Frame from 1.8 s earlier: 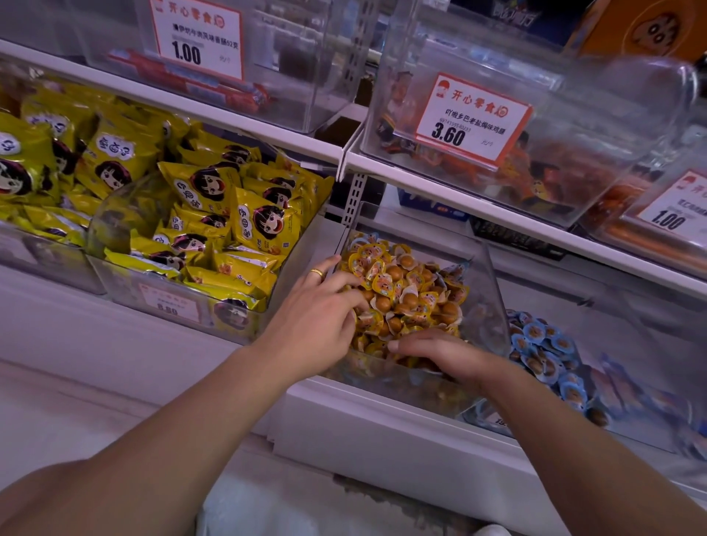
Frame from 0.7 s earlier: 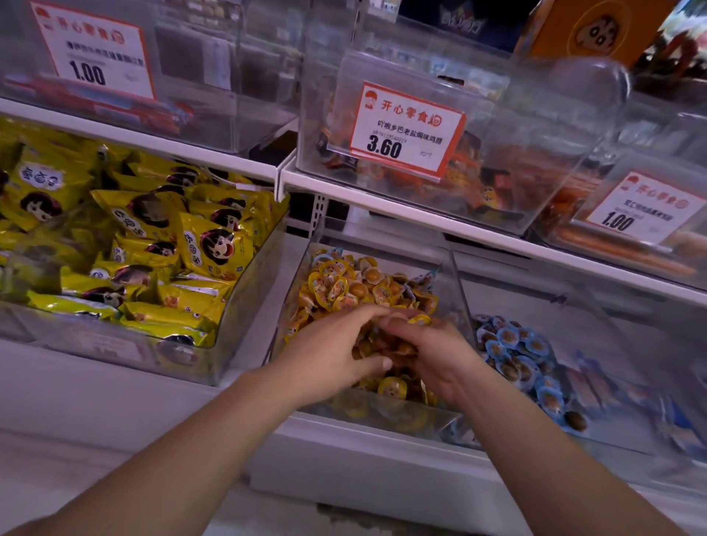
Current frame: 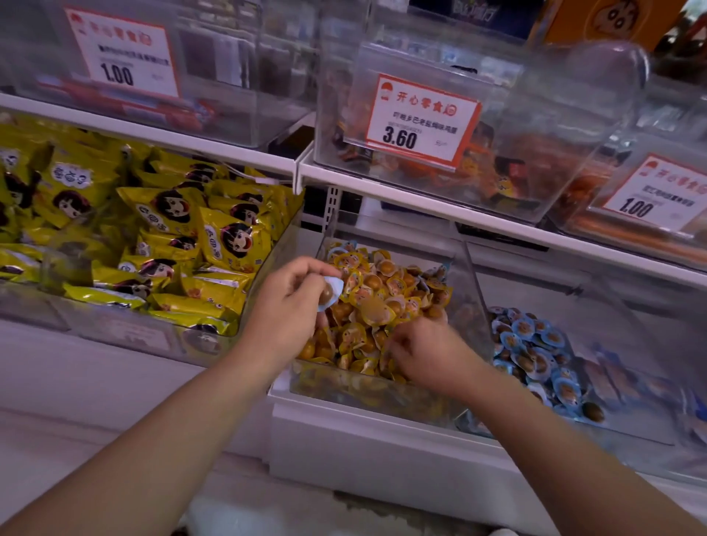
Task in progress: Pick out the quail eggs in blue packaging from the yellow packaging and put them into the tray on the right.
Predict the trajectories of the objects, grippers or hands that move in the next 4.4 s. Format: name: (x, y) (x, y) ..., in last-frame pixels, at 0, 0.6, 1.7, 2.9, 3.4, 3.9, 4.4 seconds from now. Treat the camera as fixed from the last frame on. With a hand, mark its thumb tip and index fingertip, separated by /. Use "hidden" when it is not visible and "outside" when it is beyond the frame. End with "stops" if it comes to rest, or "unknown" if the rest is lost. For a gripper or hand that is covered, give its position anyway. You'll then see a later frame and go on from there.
blue-wrapped quail eggs: (329, 292) (312, 303) (337, 322) (293, 291) (296, 291) (293, 297) (301, 292)
left hand: (316, 277)/(339, 279) (295, 282)/(323, 297) (334, 308)/(359, 308) (296, 271)/(309, 275) (301, 274)/(312, 278) (299, 279)/(310, 285) (306, 274)/(315, 279)
right hand: (386, 344)/(402, 359) (354, 363)/(361, 362) (363, 370)/(369, 364) (372, 368)/(391, 355) (326, 364)/(318, 369) (314, 401)/(316, 345) (304, 352)/(305, 356)

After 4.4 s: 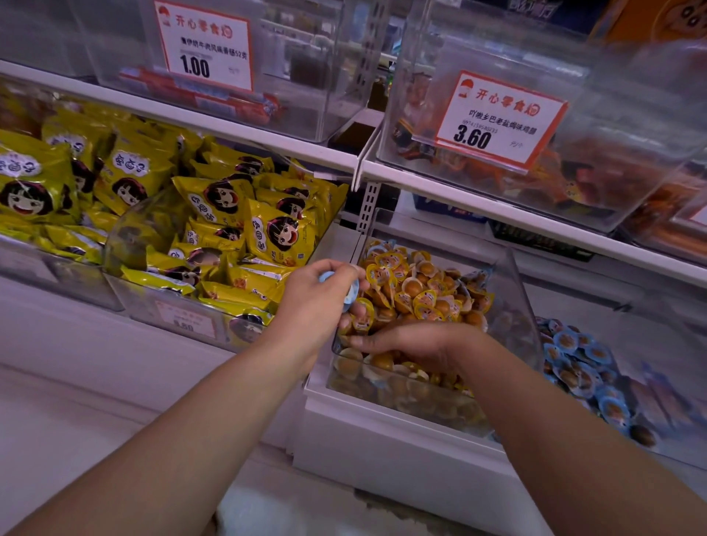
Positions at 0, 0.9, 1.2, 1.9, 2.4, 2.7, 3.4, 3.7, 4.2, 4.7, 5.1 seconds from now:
blue-wrapped quail eggs: (346, 288) (334, 272) (371, 291) (386, 302) (394, 308) (411, 332) (482, 311) (496, 309) (582, 310) hidden hidden
blue-wrapped quail egg: hidden hidden hidden (451, 293) (432, 300) (429, 304) hidden hidden hidden hidden hidden
left hand: (352, 271)/(360, 276) (359, 261)/(369, 272) (400, 278)/(406, 289) (406, 329)/(429, 301) (415, 310)/(411, 311) (418, 338)/(420, 317) (479, 319)/(499, 272) (509, 319)/(530, 260) (521, 330)/(515, 283) (433, 294)/(446, 290) (329, 305)/(357, 298)
right hand: (345, 349)/(343, 353) (373, 327)/(379, 328) (434, 297)/(436, 294) (462, 313)/(459, 282) (434, 296)/(440, 277) (421, 308)/(417, 283) (491, 280)/(453, 279) (510, 286)/(472, 280) (576, 300)/(576, 285) (669, 320)/(645, 307) (394, 331)/(369, 333)

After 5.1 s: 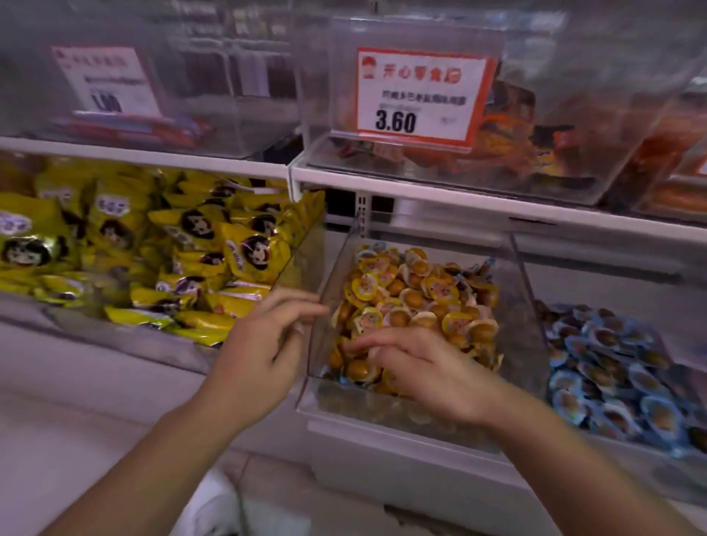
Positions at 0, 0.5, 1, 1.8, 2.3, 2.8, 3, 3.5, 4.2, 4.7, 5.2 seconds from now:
blue-wrapped quail eggs: hidden hidden hidden hidden (377, 308) (421, 345) (398, 327) (276, 307) (301, 302) (360, 295) (316, 291)
left hand: (297, 324)/(328, 313) (292, 323)/(324, 317) (297, 330)/(331, 321) (306, 329)/(338, 323) (319, 293)/(346, 293) (411, 293)/(434, 301) (403, 290)/(415, 289) (281, 278)/(299, 274) (307, 281)/(324, 278) (384, 278)/(378, 278) (320, 264)/(326, 277)
right hand: (370, 346)/(346, 350) (349, 354)/(361, 377) (333, 365)/(344, 380) (316, 371)/(322, 379) (370, 325)/(372, 315) (426, 316)/(407, 302) (459, 296)/(440, 286) (355, 363)/(338, 338) (372, 355)/(378, 341) (381, 288)/(386, 288) (374, 349)/(375, 290)

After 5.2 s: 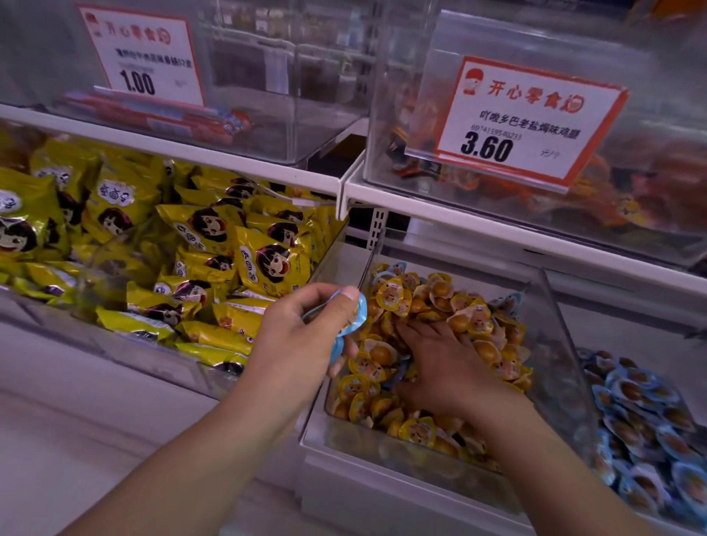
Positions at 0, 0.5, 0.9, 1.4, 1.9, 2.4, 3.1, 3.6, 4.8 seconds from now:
blue-wrapped quail eggs: (348, 320) (354, 321) (391, 317) (489, 356) (575, 364) hidden hidden hidden hidden
blue-wrapped quail eggs: hidden hidden hidden hidden hidden hidden hidden (436, 327) (396, 353)
left hand: (354, 291)/(361, 305) (360, 289)/(368, 305) (395, 284)/(403, 299) (478, 354)/(502, 316) (597, 384)/(560, 289) (447, 354)/(436, 311) (428, 384)/(434, 375) (368, 336)/(387, 332) (399, 351)/(415, 321)
right hand: (388, 381)/(393, 315) (382, 390)/(376, 357) (436, 314)/(428, 325) (511, 317)/(467, 312) (546, 347)/(532, 320) (634, 327)/(609, 324) (372, 287)/(375, 266) (422, 332)/(407, 322) (408, 302)/(401, 287)

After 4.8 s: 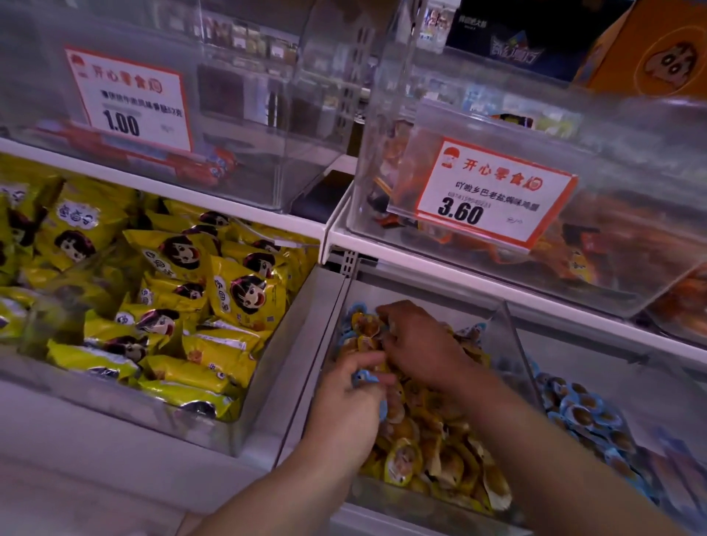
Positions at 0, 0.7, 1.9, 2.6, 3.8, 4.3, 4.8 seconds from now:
blue-wrapped quail eggs: (371, 389) (381, 403) (384, 407) (378, 378) (529, 414) hidden hidden
left hand: (374, 387)/(390, 357) (380, 360)/(390, 364) (383, 365)/(395, 366) (384, 361)/(395, 346) (546, 421)/(522, 342) (479, 403)/(485, 377) (395, 387)/(398, 366)
right hand: (382, 334)/(375, 318) (402, 360)/(375, 337) (371, 327)/(378, 328) (462, 367)/(450, 353) (518, 366)/(495, 351) (634, 363)/(617, 367) (488, 377)/(465, 355)

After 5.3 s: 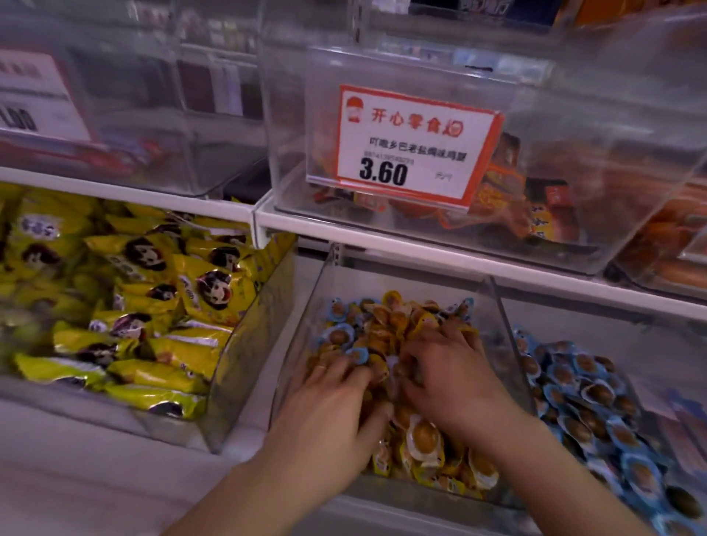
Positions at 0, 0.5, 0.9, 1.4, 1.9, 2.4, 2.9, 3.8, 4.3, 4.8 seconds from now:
blue-wrapped quail eggs: (357, 356) (335, 369) (329, 371) (331, 372) (333, 369) (394, 368) (434, 358) hidden hidden hidden
left hand: (389, 405)/(378, 378) (337, 355)/(352, 348) (337, 360)/(351, 352) (342, 358)/(356, 353) (344, 357)/(358, 350) (395, 340)/(401, 346) (453, 359)/(447, 323) (467, 392)/(461, 363) (317, 342)/(339, 320) (314, 338)/(309, 303)
right hand: (393, 369)/(400, 363) (362, 331)/(352, 310) (361, 308)/(354, 303) (322, 350)/(328, 339) (333, 335)/(337, 321) (408, 361)/(400, 348) (447, 316)/(403, 317) (646, 356)/(629, 349) (403, 323)/(387, 306) (325, 354)/(330, 331)

